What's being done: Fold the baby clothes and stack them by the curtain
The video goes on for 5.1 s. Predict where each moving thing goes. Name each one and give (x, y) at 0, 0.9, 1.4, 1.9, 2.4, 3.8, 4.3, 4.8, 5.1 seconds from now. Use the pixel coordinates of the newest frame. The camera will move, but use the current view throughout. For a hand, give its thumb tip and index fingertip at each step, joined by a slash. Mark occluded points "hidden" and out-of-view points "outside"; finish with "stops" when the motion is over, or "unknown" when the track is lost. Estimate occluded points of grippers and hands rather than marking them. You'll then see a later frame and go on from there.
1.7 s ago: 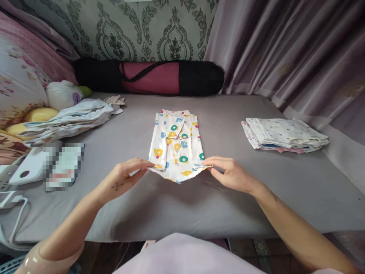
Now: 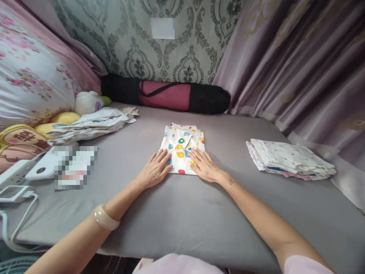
white baby shirt with colorful print: (182, 148) (182, 148) (182, 148) (182, 148) (182, 148) (184, 150) (185, 168) (184, 164) (183, 157)
left hand: (171, 166)/(172, 155) (152, 158)/(156, 149) (154, 154)/(156, 148) (170, 166)/(171, 156) (170, 167)/(170, 156) (158, 165)/(169, 161) (148, 187)/(167, 180) (157, 164)/(157, 165) (167, 142)/(164, 146)
right hand: (191, 166)/(188, 154) (165, 161)/(162, 151) (159, 163)/(155, 152) (179, 166)/(174, 155) (192, 160)/(189, 149) (209, 172)/(196, 165) (222, 192)/(202, 186) (212, 165)/(206, 165) (203, 145)/(201, 144)

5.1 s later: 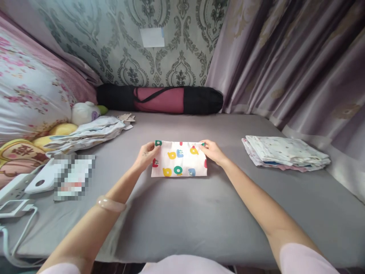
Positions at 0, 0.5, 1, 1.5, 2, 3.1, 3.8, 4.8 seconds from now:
left hand: (163, 145)/(161, 149) (157, 149)/(155, 146) (177, 156)/(176, 148) (176, 158)/(174, 150) (174, 157)/(172, 149) (167, 156)/(161, 149) (160, 154)/(157, 156) (154, 158)/(160, 163)
right hand: (199, 146)/(198, 144) (201, 152)/(200, 144) (179, 158)/(177, 147) (179, 160)/(177, 150) (182, 160)/(181, 149) (191, 158)/(195, 148) (200, 152)/(201, 153) (218, 165)/(209, 168)

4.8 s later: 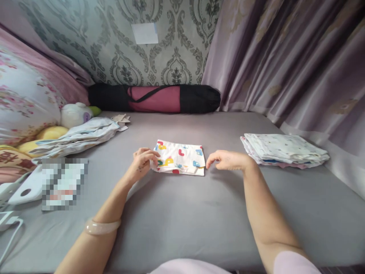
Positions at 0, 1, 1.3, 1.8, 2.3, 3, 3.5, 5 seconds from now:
left hand: (150, 160)/(157, 165) (171, 163)/(169, 152) (169, 163)/(165, 151) (145, 153)/(149, 147) (143, 155)/(146, 149) (142, 155)/(146, 149) (163, 163)/(166, 155) (159, 156)/(152, 155)
right hand: (217, 166)/(207, 169) (176, 161)/(174, 150) (187, 153)/(188, 143) (178, 151)/(179, 142) (165, 153)/(169, 144) (148, 156)/(153, 147) (182, 157)/(184, 147) (200, 151)/(200, 158)

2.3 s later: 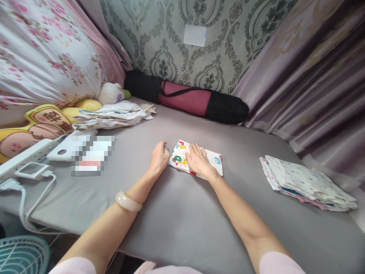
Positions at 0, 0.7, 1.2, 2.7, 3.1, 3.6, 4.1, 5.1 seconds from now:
white baby shirt with colorful print: (197, 160) (197, 160) (197, 160) (192, 161) (192, 161) (200, 157) (288, 169) (299, 179)
left hand: (165, 148)/(168, 143) (165, 148)/(168, 143) (183, 161)/(185, 154) (180, 153)/(173, 151) (184, 154)/(177, 154) (206, 145)/(194, 129) (290, 162)/(283, 150) (284, 181)/(285, 174)
right hand: (186, 152)/(189, 145) (169, 150)/(174, 143) (202, 161)/(204, 152) (220, 161)/(219, 168) (221, 167)/(219, 169) (226, 167)/(226, 158) (332, 186)/(327, 177) (315, 169)/(316, 167)

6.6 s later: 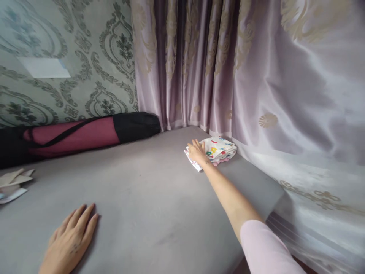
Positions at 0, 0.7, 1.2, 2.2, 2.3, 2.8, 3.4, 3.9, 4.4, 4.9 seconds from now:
pale tie-front baby top with blue trim: outside outside outside outside outside outside (20, 217) (46, 213) (94, 223) (95, 223)
left hand: (94, 224)/(94, 208) (91, 216)/(91, 206) (71, 220)/(76, 214) unknown
right hand: (189, 148)/(188, 145) (104, 210)/(105, 198) stops

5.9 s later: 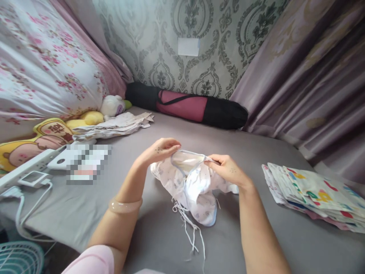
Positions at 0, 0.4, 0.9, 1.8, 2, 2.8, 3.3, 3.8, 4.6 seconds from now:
pale tie-front baby top with blue trim: (193, 181) (195, 181) (197, 180) (197, 180) (199, 175) (195, 184) (201, 166) (198, 161) (197, 162)
left hand: (183, 150)/(183, 150) (173, 161)/(175, 156) (181, 158)/(180, 156) (182, 153)/(180, 154) (182, 143)/(180, 143) (175, 124)/(172, 126) (184, 130)/(181, 131) (185, 125)/(182, 127) (175, 109)/(174, 110)
right hand: (205, 162)/(207, 169) (214, 158)/(210, 158) (222, 156)/(218, 153) (220, 156)/(216, 157) (221, 154)/(218, 154) (247, 148)/(236, 147) (241, 154)/(233, 153) (236, 136)/(230, 138) (246, 127)/(239, 127)

